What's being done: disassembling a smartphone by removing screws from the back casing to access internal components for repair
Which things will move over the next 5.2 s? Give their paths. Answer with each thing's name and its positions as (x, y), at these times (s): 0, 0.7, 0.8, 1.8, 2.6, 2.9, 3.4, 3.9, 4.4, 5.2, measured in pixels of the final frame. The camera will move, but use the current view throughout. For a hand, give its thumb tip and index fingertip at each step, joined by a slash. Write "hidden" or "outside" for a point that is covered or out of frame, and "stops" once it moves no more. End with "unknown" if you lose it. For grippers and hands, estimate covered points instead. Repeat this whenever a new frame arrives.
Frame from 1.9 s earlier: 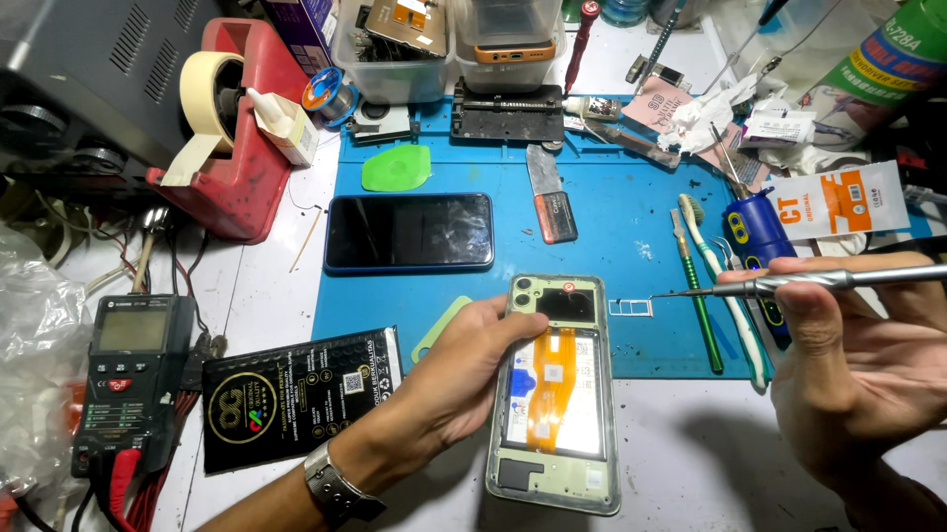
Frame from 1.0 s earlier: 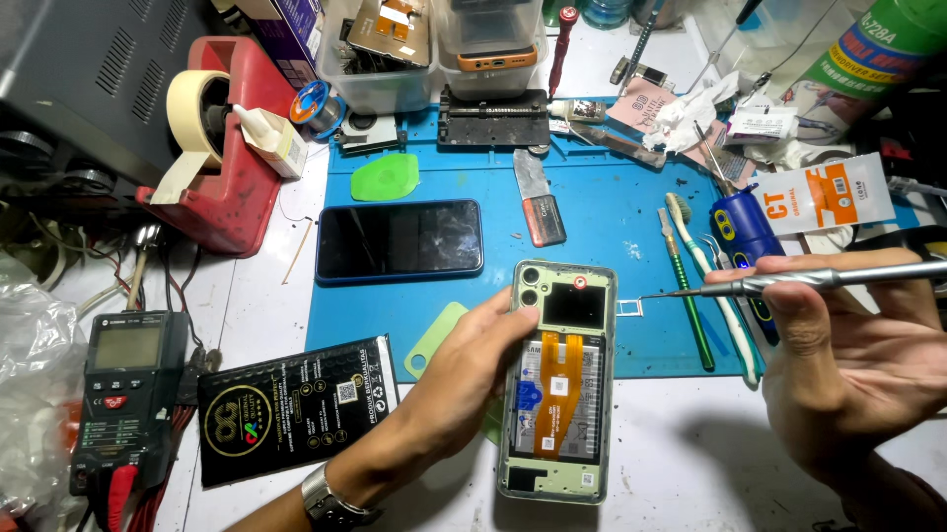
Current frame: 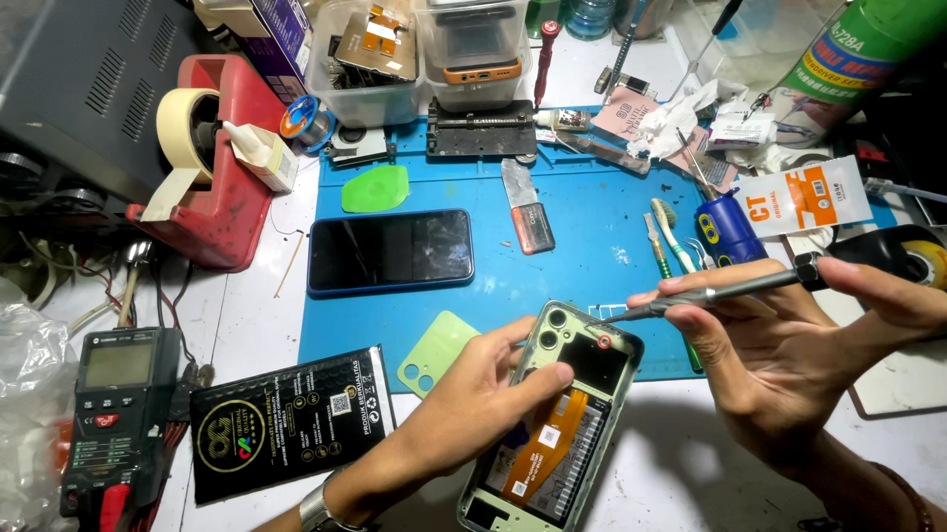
opened green smartphone: (552, 423) (550, 431) (550, 431) (542, 421) (508, 373) (521, 386) (524, 389) (493, 349) (474, 333) (515, 380)
silver precision screwdriver: (718, 293) (671, 349) (663, 335) (654, 338) (653, 292) (688, 267) (669, 270) (692, 259) (704, 257) (670, 285)
left hand: (575, 366)/(596, 338) (576, 372)/(592, 356) (574, 370)/(594, 352) (565, 358)/(581, 341) (519, 299)/(535, 292) (551, 324)/(566, 321) (577, 359)/(579, 333) (534, 322)/(534, 315) (501, 296)/(517, 267) (561, 342)/(559, 347)
right hand: (675, 313)/(699, 276) (632, 389)/(763, 372) (679, 356)/(727, 333) (667, 347)/(710, 339) (659, 286)/(677, 243) (712, 255)/(767, 213) (701, 258)/(750, 216) (729, 249)/(791, 203) (733, 248)/(802, 204) (693, 280)/(768, 247)

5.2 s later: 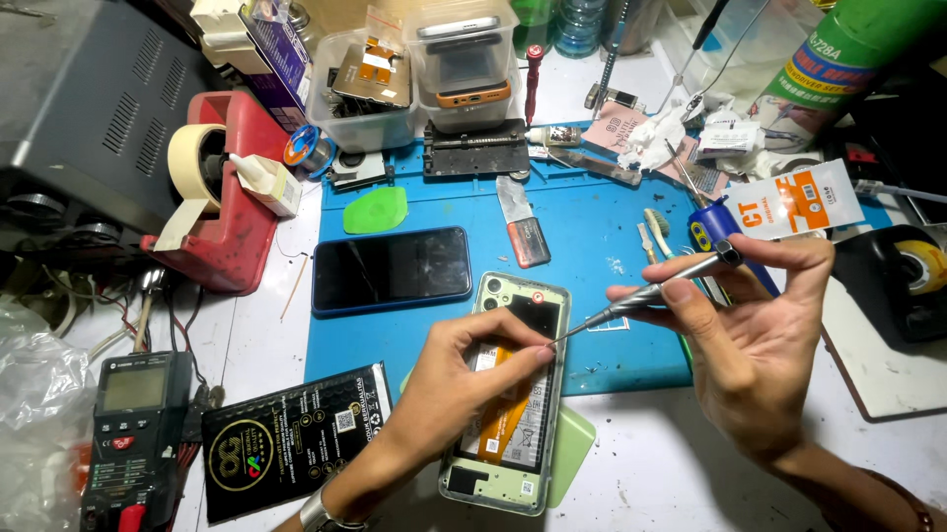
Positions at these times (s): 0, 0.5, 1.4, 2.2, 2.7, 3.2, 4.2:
opened green smartphone: (506, 390) (512, 397) (523, 410) (528, 425) stops
silver precision screwdriver: (651, 293) (655, 311) (675, 334) (667, 327) (672, 328) stops
left hand: (549, 351)/(548, 356) (555, 357)/(550, 368) (578, 386)/(578, 336) (555, 374)/(551, 283) stops
right hand: (672, 287)/(741, 253) (684, 316)/(756, 289) (705, 331)/(802, 307) (690, 340)/(772, 325) (696, 340)/(781, 331) (699, 333)/(792, 335) (705, 339)/(794, 342)

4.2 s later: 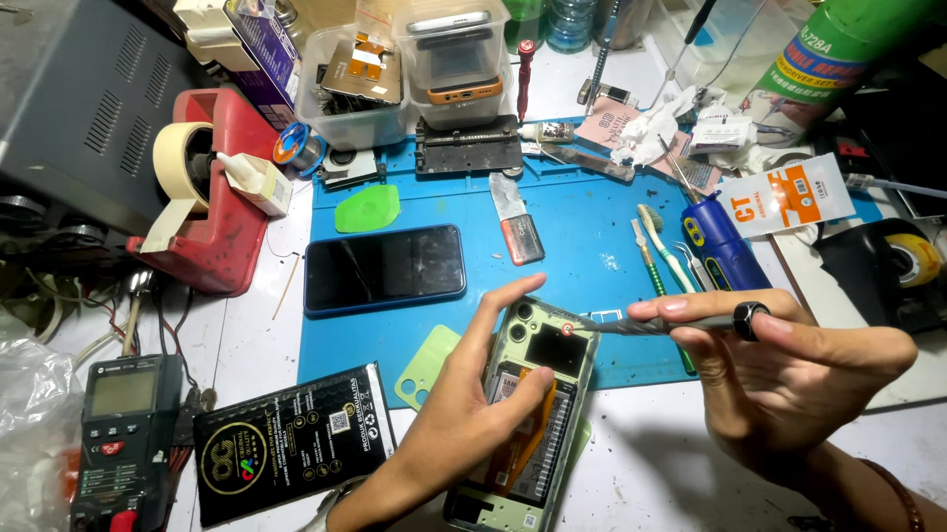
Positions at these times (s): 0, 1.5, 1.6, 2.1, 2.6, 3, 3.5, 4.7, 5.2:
silver precision screwdriver: (666, 324) (667, 322) (667, 323) (665, 325) (654, 324) (654, 340) (638, 327) (656, 372) (639, 364)
left hand: (546, 368)/(545, 280) (553, 371)/(548, 293) (553, 371)/(548, 293) (552, 373)/(550, 293) (553, 373)/(551, 294) (553, 374)/(527, 290) (555, 373)/(512, 304) (551, 372)/(499, 308) (548, 367)/(496, 306)
right hand: (698, 330)/(787, 331) (698, 322)/(788, 324) (697, 323)/(788, 326) (699, 325)/(791, 325) (685, 333)/(770, 325) (647, 351)/(761, 363) (674, 331)/(708, 315) (645, 433)/(773, 401) (636, 391)/(729, 388)

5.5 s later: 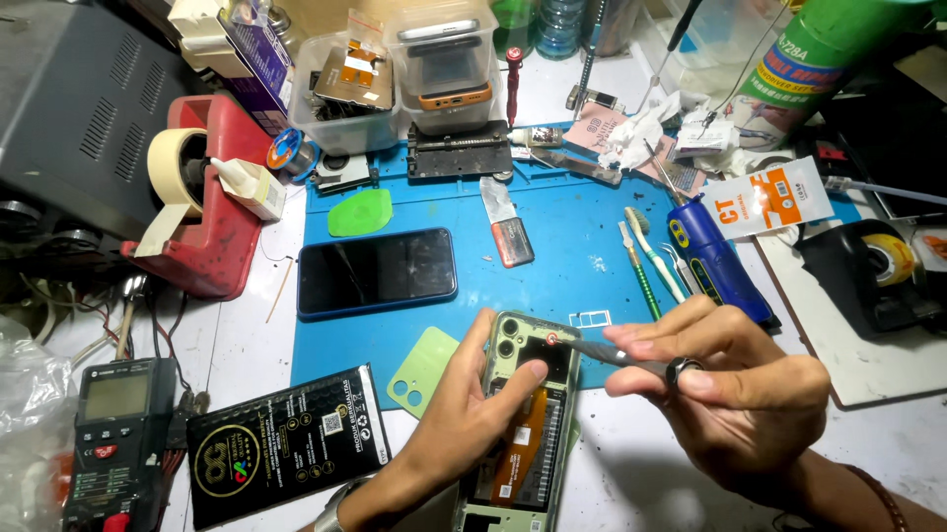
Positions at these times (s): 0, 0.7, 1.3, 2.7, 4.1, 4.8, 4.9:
opened green smartphone: (519, 430) (482, 381) (460, 373) (478, 371) (472, 364) (493, 376) (498, 382)
silver precision screwdriver: (621, 359) (603, 311) (581, 325) (585, 345) (635, 266) (631, 266) (650, 263)
left hand: (543, 359)/(526, 304) (493, 304)/(487, 284) (489, 320)/(491, 251) (503, 344)/(517, 292) (479, 293)/(472, 289) (516, 328)/(527, 320) (534, 347)/(535, 338)
right hand: (626, 388)/(700, 383) (629, 346)/(631, 319) (606, 354)/(589, 298) (581, 366)/(583, 338) (630, 278)/(616, 259) (627, 278)/(623, 254) (645, 270)/(650, 252)

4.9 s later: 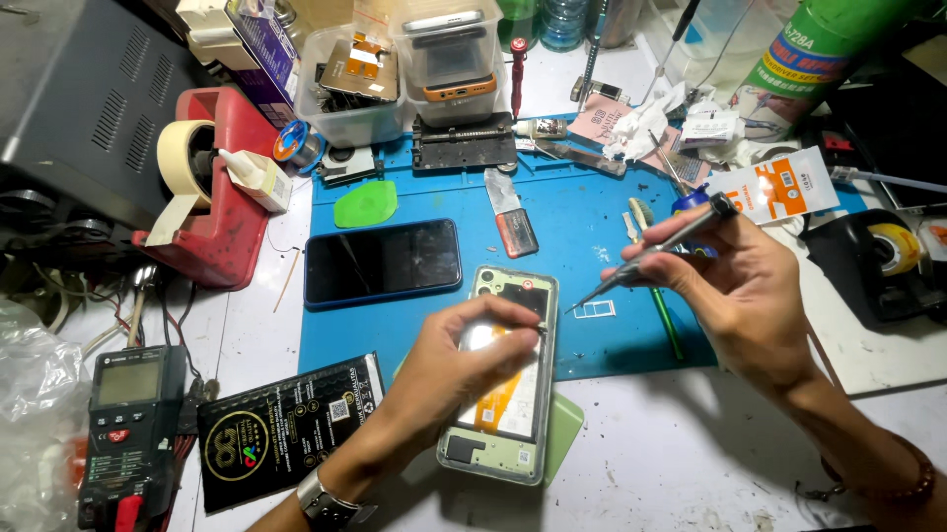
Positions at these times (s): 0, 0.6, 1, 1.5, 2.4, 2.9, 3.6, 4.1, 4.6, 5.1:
opened green smartphone: (500, 374) (508, 379) (509, 379) (513, 384) (523, 398) (529, 402) (532, 400) (531, 394) (486, 332) (505, 347)
silver precision screwdriver: (651, 256) (635, 289) (642, 295) (627, 329) (663, 287) (651, 295) (656, 289) (664, 270) (626, 288) (644, 273)
left hand: (535, 340)/(537, 330) (548, 349)/(544, 352) (547, 349)/(535, 352) (554, 363)/(538, 370) (541, 352)/(514, 273) (550, 355)/(554, 313) (550, 358)/(541, 302) (546, 356)/(548, 305) (491, 314)/(469, 276) (539, 340)/(543, 335)
right hand: (646, 262)/(651, 244) (629, 304)/(636, 280) (632, 315)/(642, 288) (624, 344)/(603, 317) (664, 308)/(752, 299) (644, 318)/(722, 296) (696, 299)/(713, 279) (661, 299)/(740, 248) (632, 272)/(645, 239) (678, 267)/(737, 232)

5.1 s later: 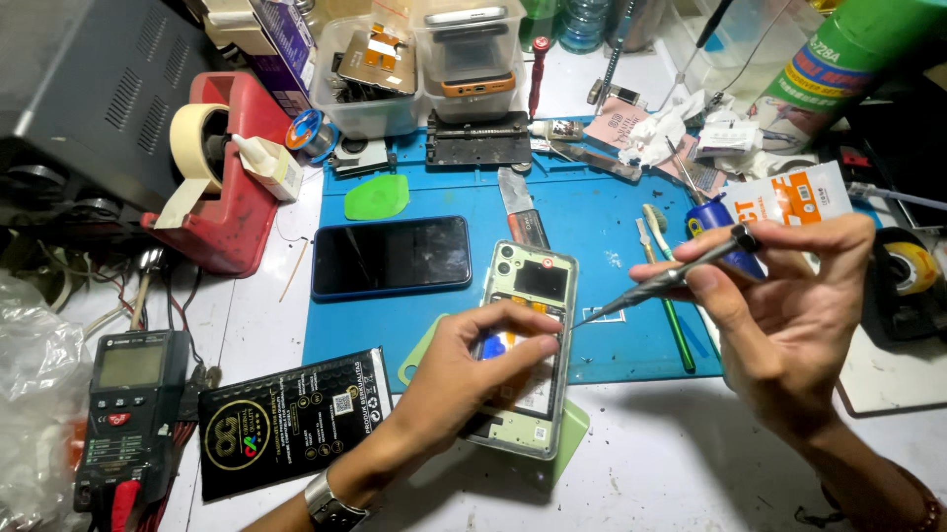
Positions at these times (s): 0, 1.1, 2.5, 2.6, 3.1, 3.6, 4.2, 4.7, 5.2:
opened green smartphone: (519, 347) (513, 340) (481, 275) (482, 274) (480, 272) (478, 281) (518, 332) (521, 341) (521, 342)
silver precision screwdriver: (666, 279) (657, 314) (616, 366) (611, 356) (610, 350) (637, 287) (675, 280) (644, 312) (651, 315)
left hand: (554, 341)/(558, 337) (538, 333)/(550, 319) (506, 320)/(456, 239) (506, 318)/(445, 234) (507, 317)/(462, 240) (493, 300)/(469, 249) (538, 340)/(493, 234) (558, 362)/(548, 355) (558, 361)/(551, 360)
right hand: (701, 275)/(766, 242) (684, 312)/(782, 307) (629, 408)/(685, 378) (645, 369)/(673, 368) (646, 367)/(671, 364) (646, 290)/(673, 246) (704, 278)/(769, 248) (673, 325)/(739, 291) (689, 321)/(761, 285)

